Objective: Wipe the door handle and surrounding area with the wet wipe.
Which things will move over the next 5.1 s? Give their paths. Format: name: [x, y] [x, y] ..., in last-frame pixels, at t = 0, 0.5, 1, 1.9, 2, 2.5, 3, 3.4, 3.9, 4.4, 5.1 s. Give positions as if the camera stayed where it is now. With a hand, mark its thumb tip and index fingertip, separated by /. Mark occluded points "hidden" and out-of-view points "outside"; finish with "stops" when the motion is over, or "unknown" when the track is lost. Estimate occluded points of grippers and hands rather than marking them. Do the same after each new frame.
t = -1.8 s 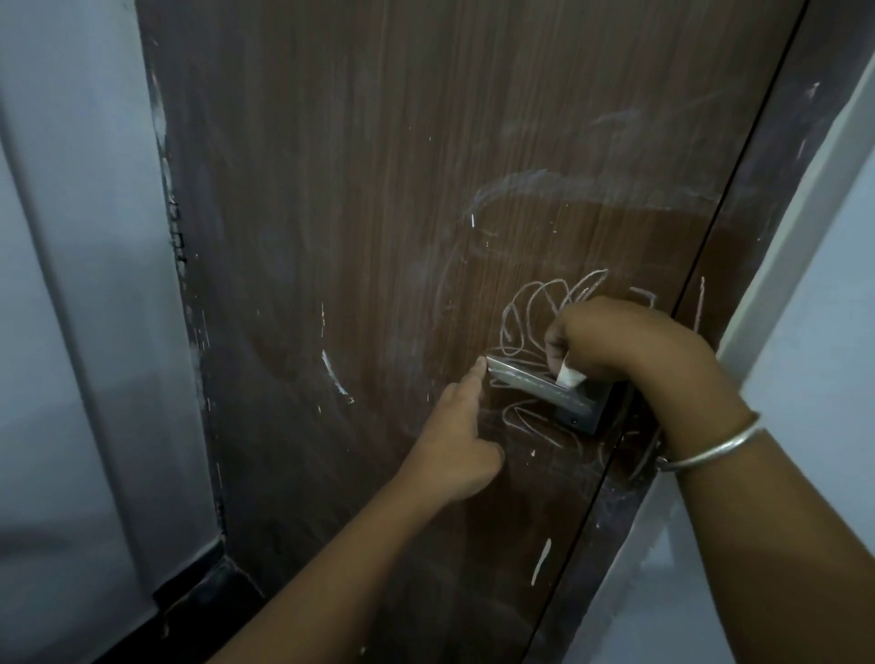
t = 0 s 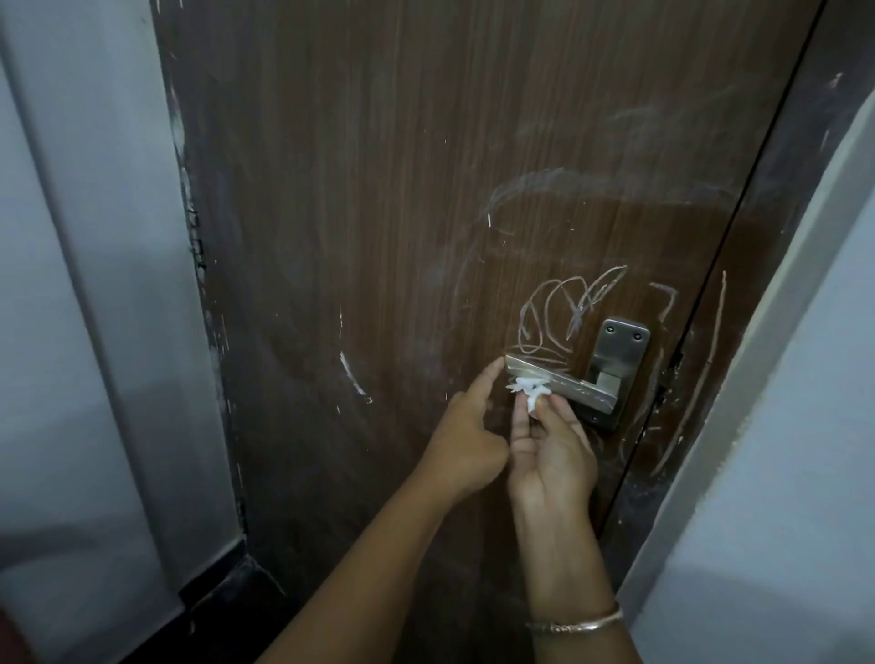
white wet wipe: hidden [493, 379] [495, 361] [493, 377] [489, 372] [551, 314] [516, 347] [519, 355] [577, 375] [596, 390] [508, 383]
left hand: [508, 445]/[507, 355] [518, 401]/[508, 356] [499, 354]/[505, 349] [491, 371]/[507, 367] [485, 370]/[502, 365] [507, 342]/[510, 293] [485, 391]/[512, 349] [485, 394]/[509, 349] [482, 405]/[503, 351] [479, 415]/[504, 352] [486, 392]/[518, 332]

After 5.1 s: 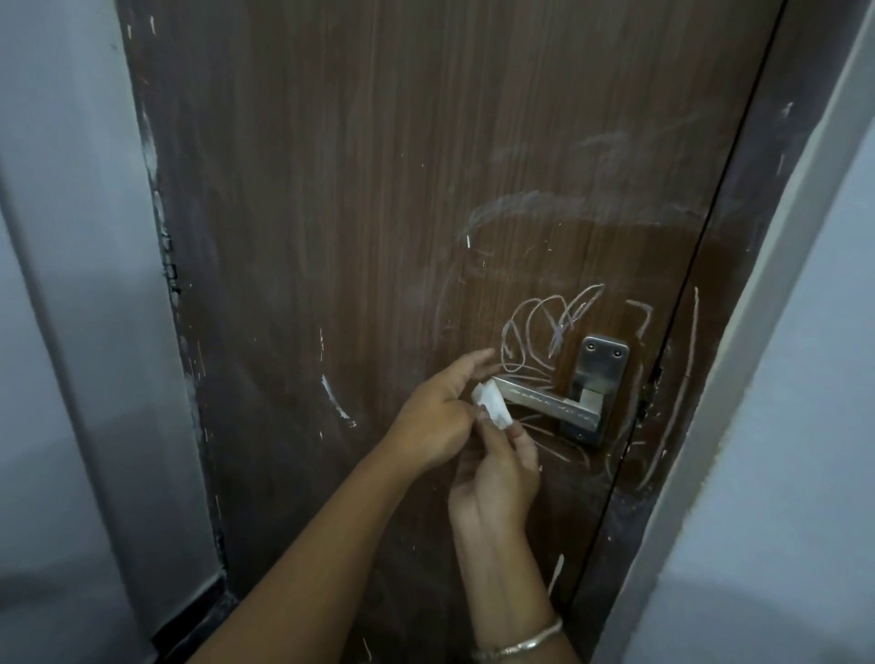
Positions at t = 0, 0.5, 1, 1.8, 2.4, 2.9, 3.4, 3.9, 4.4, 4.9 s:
white wet wipe: [492, 403] [498, 395] [496, 393] [504, 393] [514, 405] [519, 401] [524, 406] [532, 411] [542, 399] [542, 417]
left hand: [470, 413]/[500, 351] [484, 390]/[506, 340] [487, 392]/[510, 348] [487, 396]/[514, 361] [486, 409]/[520, 368] [489, 407]/[521, 368] [494, 415]/[529, 371] [496, 418]/[530, 373] [512, 418]/[524, 379] [502, 424]/[525, 379]
right hand: [473, 415]/[491, 403] [482, 398]/[491, 392] [480, 395]/[489, 389] [490, 393]/[495, 393] [506, 406]/[514, 409] [514, 407]/[519, 412] [523, 410]/[526, 413] [531, 412]/[532, 413] [540, 404]/[544, 409] [542, 421]/[547, 427]

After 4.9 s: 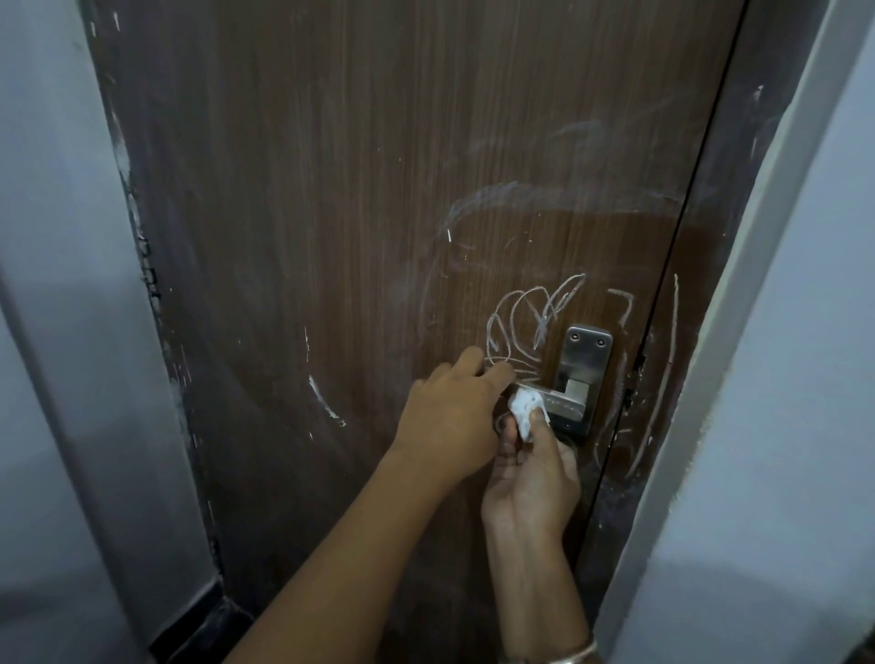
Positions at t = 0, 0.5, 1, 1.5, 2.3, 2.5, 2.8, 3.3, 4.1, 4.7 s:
white wet wipe: [528, 408] [535, 405] [546, 415] [563, 399] [596, 390] [563, 358] [533, 376] [464, 352] [488, 374] [472, 348]
left hand: [488, 416]/[510, 370] [482, 418]/[510, 369] [480, 417]/[509, 368] [485, 417]/[507, 370] [483, 425]/[505, 366] [474, 445]/[493, 357] [490, 473]/[494, 378] [501, 486]/[498, 396] [485, 487]/[500, 386] [487, 490]/[501, 384]
right hand: [528, 412]/[533, 418] [541, 410]/[545, 418] [555, 421]/[558, 426] [572, 406]/[576, 413] [603, 385]/[625, 363] [566, 360]/[566, 327] [541, 371]/[538, 347] [455, 340]/[474, 344] [482, 359]/[486, 372] [480, 354]/[484, 371]

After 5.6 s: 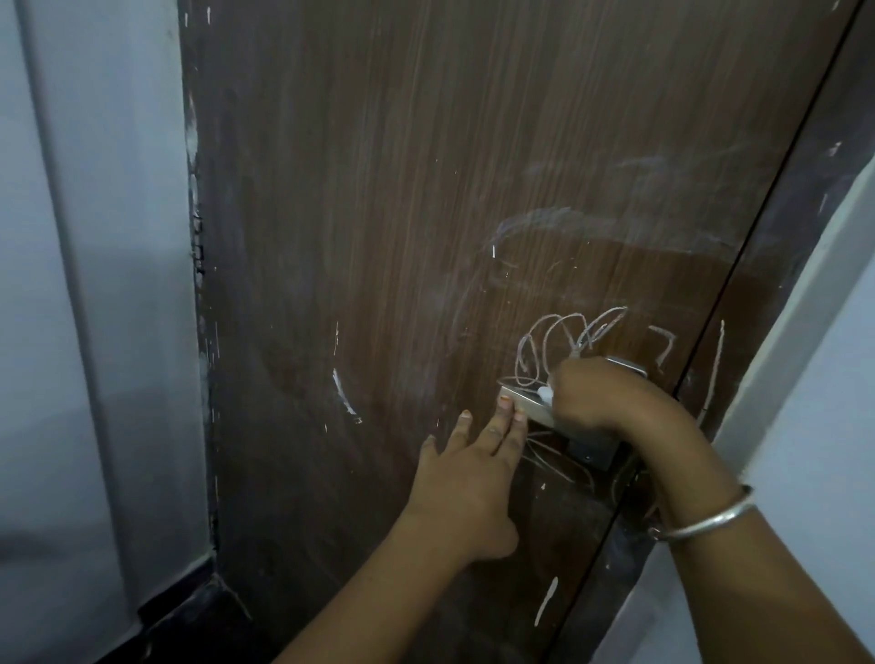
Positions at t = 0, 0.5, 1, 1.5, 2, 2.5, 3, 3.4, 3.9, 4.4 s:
white wet wipe: [545, 394] [552, 401] [493, 373] [541, 393] [538, 326] [527, 266] [529, 259] [545, 251] [593, 274] [667, 298]
left hand: [502, 519]/[525, 408] [503, 518]/[526, 407] [507, 520]/[526, 410] [500, 511]/[524, 404] [489, 387]/[521, 346] [470, 317]/[500, 279] [482, 319]/[516, 241] [492, 327]/[531, 241] [520, 343]/[546, 253] [528, 349]/[548, 260]
right hand: [540, 391]/[561, 412] [543, 398]/[549, 406] [489, 363]/[505, 391] [547, 398]/[556, 380] [520, 382]/[528, 345] [516, 318]/[516, 282] [506, 319]/[518, 275] [508, 322]/[536, 253] [537, 346]/[585, 274] [563, 355]/[651, 291]

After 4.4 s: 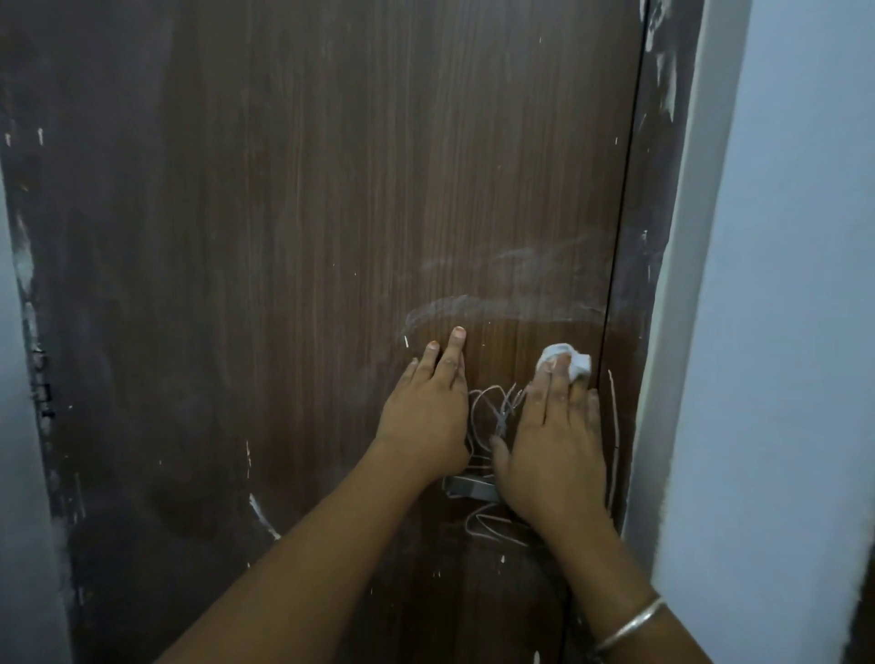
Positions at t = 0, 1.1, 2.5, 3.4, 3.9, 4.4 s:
white wet wipe: [563, 360] [623, 376] [492, 384] [454, 408] [536, 409] [576, 413]
left hand: [458, 428]/[458, 342] [461, 440]/[461, 345] [407, 422]/[453, 345] [420, 414]/[454, 345] [442, 433]/[454, 346] [465, 437]/[482, 350]
right hand: [492, 427]/[550, 356] [511, 408]/[608, 370] [418, 445]/[484, 381] [387, 474]/[439, 399] [455, 444]/[539, 397] [492, 449]/[578, 402]

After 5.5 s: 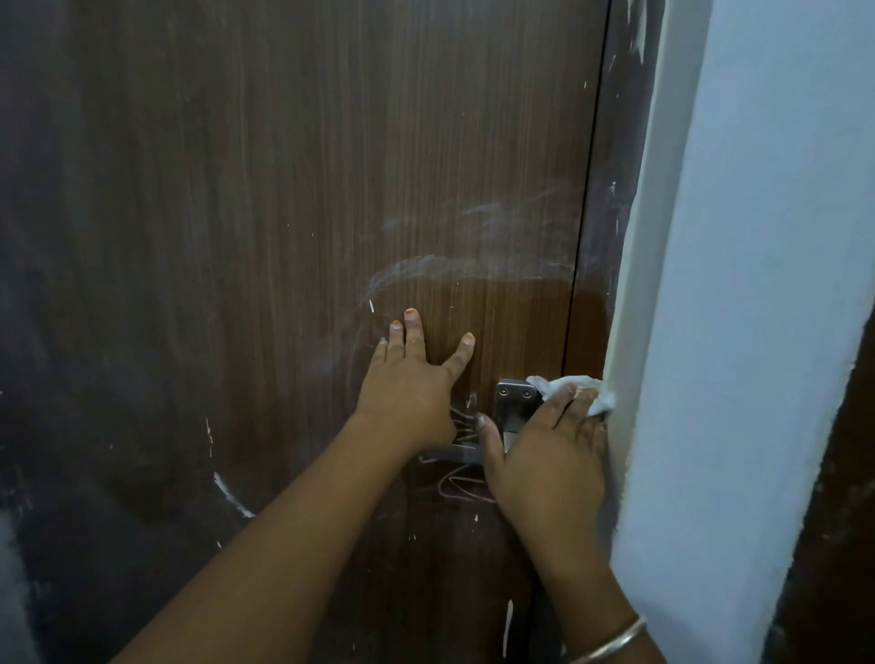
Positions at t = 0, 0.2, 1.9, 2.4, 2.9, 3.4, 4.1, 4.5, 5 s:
white wet wipe: [571, 390] [575, 366] [419, 392] [479, 418] [558, 452] [548, 407] [547, 392] [542, 425] [538, 463]
left hand: [446, 413]/[470, 324] [442, 411]/[470, 326] [409, 390]/[433, 334] [391, 399]/[432, 335] [418, 399]/[432, 335] [508, 434]/[479, 406] [497, 454]/[500, 453] [498, 458]/[501, 455] [504, 445]/[499, 455]
right hand: [486, 413]/[573, 377] [494, 393]/[567, 354] [360, 466]/[400, 402] [378, 475]/[380, 447] [538, 468]/[549, 457] [532, 456]/[543, 421] [540, 422]/[543, 403] [531, 461]/[535, 439] [529, 502]/[531, 479]

